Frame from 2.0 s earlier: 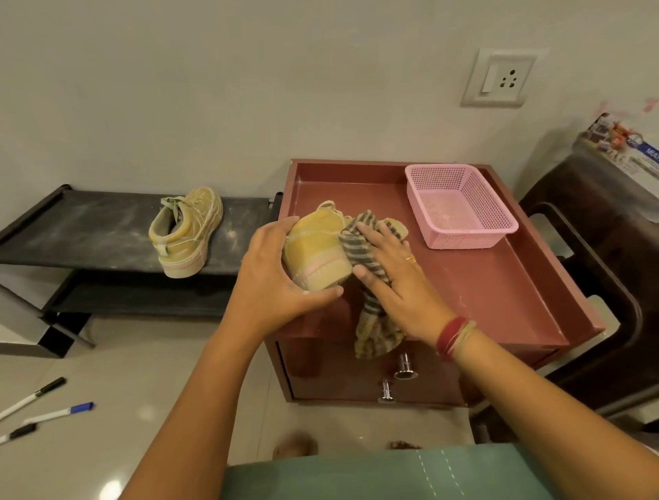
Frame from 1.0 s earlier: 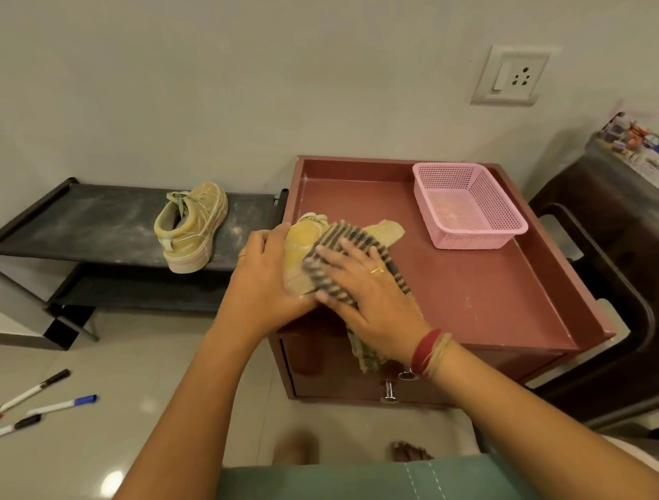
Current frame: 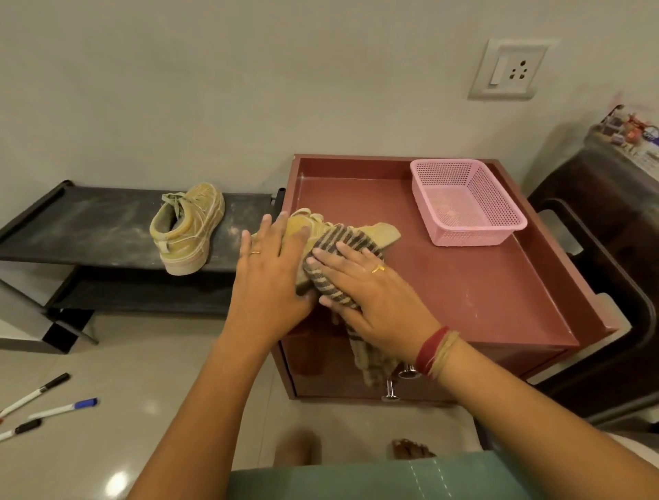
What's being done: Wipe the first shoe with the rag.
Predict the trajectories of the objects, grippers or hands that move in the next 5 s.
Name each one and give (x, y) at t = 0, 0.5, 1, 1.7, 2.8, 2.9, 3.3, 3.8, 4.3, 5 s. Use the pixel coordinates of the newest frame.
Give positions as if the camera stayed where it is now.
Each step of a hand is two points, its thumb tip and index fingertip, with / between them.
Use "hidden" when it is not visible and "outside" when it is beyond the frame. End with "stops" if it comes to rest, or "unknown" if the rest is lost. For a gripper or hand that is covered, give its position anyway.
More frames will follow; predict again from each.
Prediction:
yellow sneaker: (314, 243) (320, 250) (318, 252) (315, 250) (302, 253) (301, 254) (310, 253) (309, 254) (298, 254) (307, 255)
striped rag: (355, 283) (391, 288) (392, 288) (399, 292) (396, 293) (395, 294) (399, 301) (399, 299) (350, 244) (390, 276)
left hand: (316, 288)/(303, 231) (331, 299)/(310, 240) (313, 281)/(313, 241) (338, 281)/(315, 254) (333, 273)/(342, 242) (334, 273)/(342, 242) (336, 272)/(343, 245) (336, 275)/(344, 246) (304, 276)/(260, 226) (306, 290)/(257, 229)
right hand: (321, 295)/(309, 256) (371, 248)/(376, 219) (361, 273)/(355, 239) (374, 251)/(372, 226) (385, 253)/(377, 233) (378, 264)/(374, 236) (395, 253)/(394, 229) (396, 251)/(388, 238) (343, 202)/(332, 191) (385, 225)/(381, 240)

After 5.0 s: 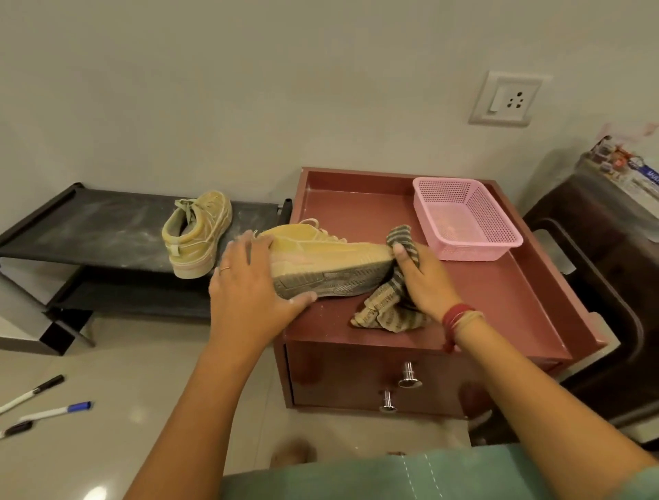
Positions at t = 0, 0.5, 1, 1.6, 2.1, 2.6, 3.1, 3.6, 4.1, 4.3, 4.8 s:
yellow sneaker: (317, 262) (325, 263) (312, 263) (312, 266) (322, 264) (324, 264) (331, 262) (325, 261) (331, 262) (323, 262) (343, 269)
striped rag: (394, 286) (389, 289) (395, 291) (415, 290) (442, 275) (419, 291) (417, 268) (326, 262) (408, 291) (393, 290) (416, 294)
left hand: (315, 296)/(271, 236) (340, 298)/(302, 242) (360, 283)/(347, 237) (340, 285)/(347, 262) (350, 292)/(349, 255) (355, 294)/(350, 256) (345, 278)/(296, 240) (306, 274)/(264, 223) (320, 260)/(274, 223) (304, 242)/(274, 223) (312, 297)/(302, 219)
right hand: (392, 237)/(386, 251) (384, 250)/(380, 238) (376, 280)/(375, 243) (382, 286)/(380, 252) (441, 246)/(436, 230) (425, 248)/(407, 247) (407, 232)/(405, 219) (284, 289)/(277, 257) (408, 243)/(394, 256) (384, 255)/(383, 238) (432, 249)/(409, 260)

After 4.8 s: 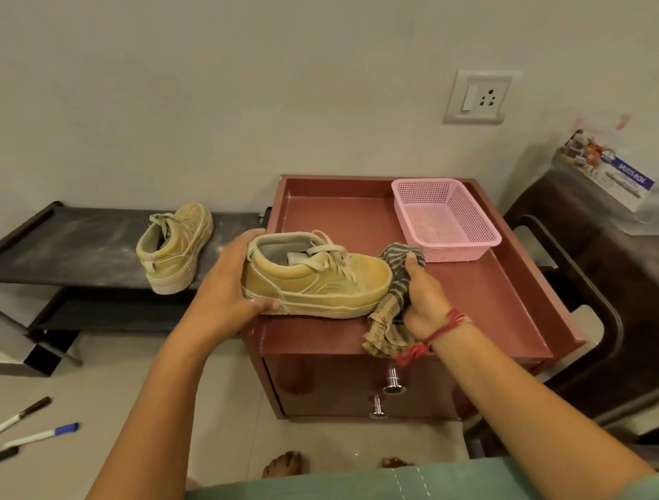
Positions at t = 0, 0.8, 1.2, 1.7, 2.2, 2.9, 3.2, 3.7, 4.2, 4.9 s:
yellow sneaker: (314, 278) (302, 270) (303, 281) (305, 285) (316, 277) (308, 283) (304, 284) (300, 276) (293, 274) (290, 266)
striped rag: (392, 299) (387, 252) (327, 249) (363, 262) (385, 275) (371, 284) (365, 285) (374, 291) (381, 299) (406, 290)
left hand: (284, 309)/(269, 230) (277, 248)/(239, 244) (315, 310)/(240, 194) (297, 322)/(278, 229) (292, 310)/(288, 238) (291, 321)/(290, 244) (288, 318)/(286, 244) (274, 296)/(265, 232) (255, 257)/(248, 244) (298, 293)/(319, 250)
right hand: (407, 252)/(384, 265) (406, 206)/(385, 209) (275, 258)/(270, 227) (340, 260)/(342, 238) (362, 242)/(356, 226) (346, 257)/(350, 238) (338, 260)/(343, 241) (347, 255)/(345, 240) (377, 249)/(362, 259) (417, 235)/(393, 247)

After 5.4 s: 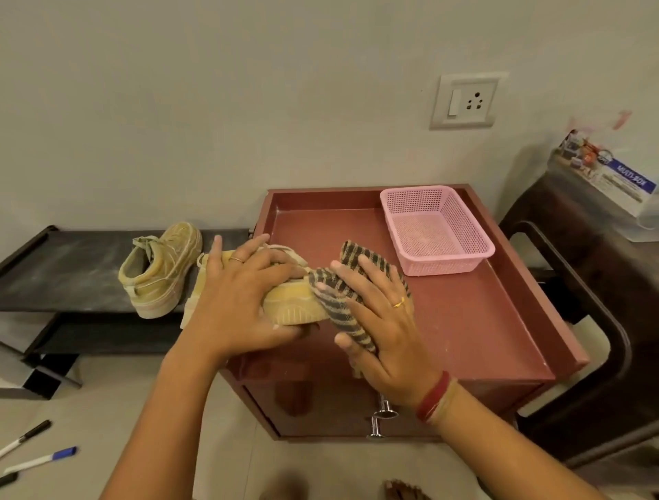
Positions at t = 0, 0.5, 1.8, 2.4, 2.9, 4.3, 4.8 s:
yellow sneaker: (266, 290) (274, 292) (270, 289) (276, 293) (287, 300) (278, 311) (196, 246)
striped rag: (358, 296) (394, 305) (378, 310) (412, 296) (379, 336) (397, 315) (382, 333)
left hand: (306, 324)/(306, 271) (334, 321)/(324, 279) (322, 318)/(312, 283) (327, 331)/(315, 294) (267, 345)/(279, 257) (251, 381)/(233, 285) (224, 310)/(153, 250)
right hand: (336, 323)/(322, 278) (404, 264)/(382, 264) (389, 262)/(381, 243) (425, 241)/(410, 239) (353, 283)/(348, 278) (385, 267)/(393, 254) (304, 340)/(322, 305)

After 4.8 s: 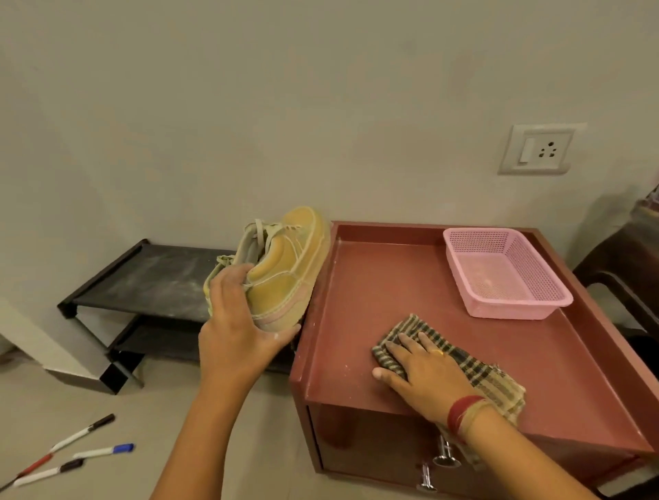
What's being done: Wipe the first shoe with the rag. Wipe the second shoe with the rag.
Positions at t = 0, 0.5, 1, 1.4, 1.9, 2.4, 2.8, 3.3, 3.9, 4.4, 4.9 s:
yellow sneaker: (285, 268) (279, 282) (288, 284) (278, 284) stops
yellow sneaker: (216, 278) (216, 278) (216, 278) (216, 278) (216, 278) (226, 271) (281, 252) (398, 343) (338, 346) stops
striped rag: (448, 371) (421, 362) (421, 362) (421, 362) (421, 362) (421, 362) (408, 333) (436, 328) (365, 326) (365, 339) (370, 330)
left hand: (304, 329)/(255, 268) (292, 322)/(261, 281) (291, 331)/(273, 286) (253, 315)/(249, 284) (241, 338)/(222, 283) (223, 313)/(211, 271) (294, 309)/(232, 236) (393, 387)/(376, 275) (363, 383)/(323, 271) (363, 383)/(328, 269) (364, 380)/(330, 269)
right hand: (372, 367)/(385, 335) (377, 364)/(374, 324) (381, 361)/(375, 322) (368, 348)/(362, 322) (341, 350)/(344, 332) (348, 353)/(343, 326) (412, 315)/(404, 304) (435, 326)/(406, 283) (345, 340)/(331, 326) (339, 365)/(318, 339) (345, 347)/(327, 322)

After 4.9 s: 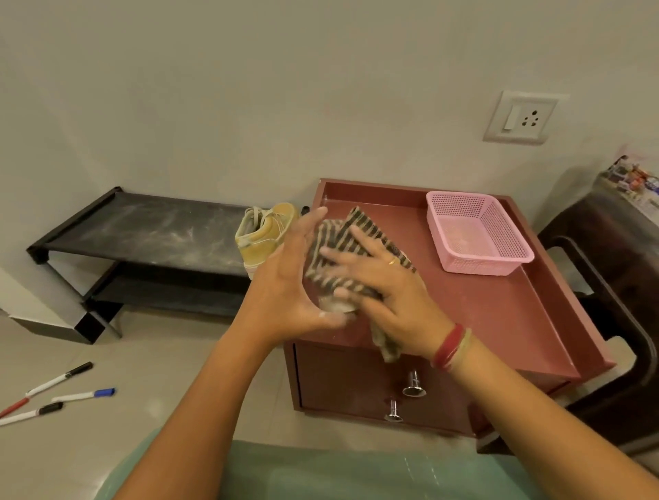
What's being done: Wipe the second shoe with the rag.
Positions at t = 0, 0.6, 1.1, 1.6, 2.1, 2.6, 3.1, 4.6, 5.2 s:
yellow sneaker: (339, 280) (332, 269) (329, 267) (336, 268) (335, 270) (338, 270) (338, 269) (334, 263) (337, 269)
striped rag: (361, 270) (387, 280) (348, 280) (337, 286) (367, 290) (382, 279) (356, 290) (381, 289) (369, 293)
left hand: (355, 312)/(329, 210) (321, 317)/(311, 225) (312, 310)/(301, 234) (315, 311)/(307, 240) (319, 313)/(314, 239) (321, 312)/(320, 239) (320, 312)/(313, 240) (329, 300)/(305, 227) (330, 309)/(316, 237)
right hand: (339, 282)/(323, 260) (370, 237)/(357, 229) (325, 276)/(312, 254) (309, 285)/(297, 266) (353, 253)/(351, 239) (377, 223)/(363, 225) (334, 267)/(324, 253) (369, 267)/(365, 243) (353, 264)/(348, 245)

